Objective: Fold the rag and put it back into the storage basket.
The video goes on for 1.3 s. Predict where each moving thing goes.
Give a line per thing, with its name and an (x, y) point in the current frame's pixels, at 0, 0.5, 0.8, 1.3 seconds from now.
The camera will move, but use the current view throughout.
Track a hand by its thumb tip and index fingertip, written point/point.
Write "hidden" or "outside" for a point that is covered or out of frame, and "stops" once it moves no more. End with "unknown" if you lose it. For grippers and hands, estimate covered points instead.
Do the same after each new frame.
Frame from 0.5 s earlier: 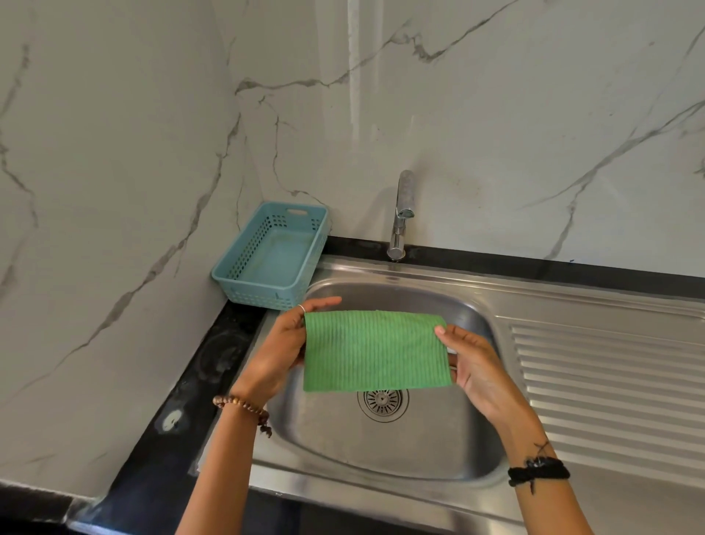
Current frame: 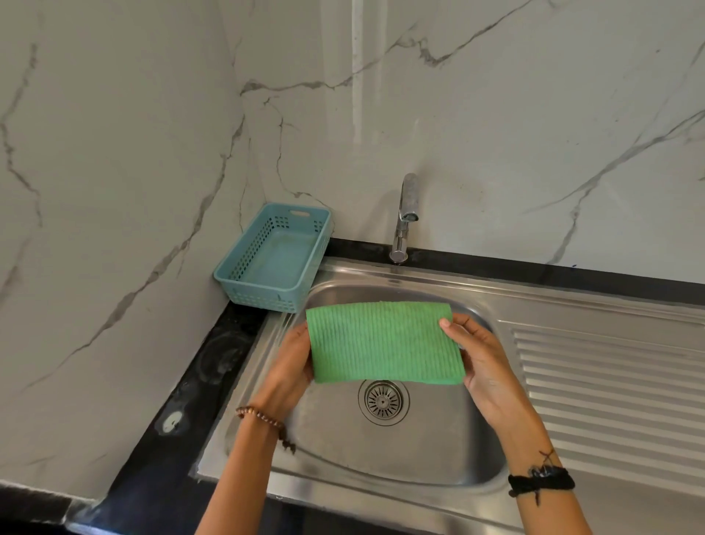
green rag: (384, 343) (366, 366) (320, 315) (274, 239)
left hand: (323, 323)/(345, 326) (329, 346)/(327, 333) (298, 279)/(301, 263) (289, 202)/(299, 205)
right hand: (438, 325)/(434, 321) (413, 367)/(416, 329) (353, 334)/(345, 306) (272, 260)/(277, 239)

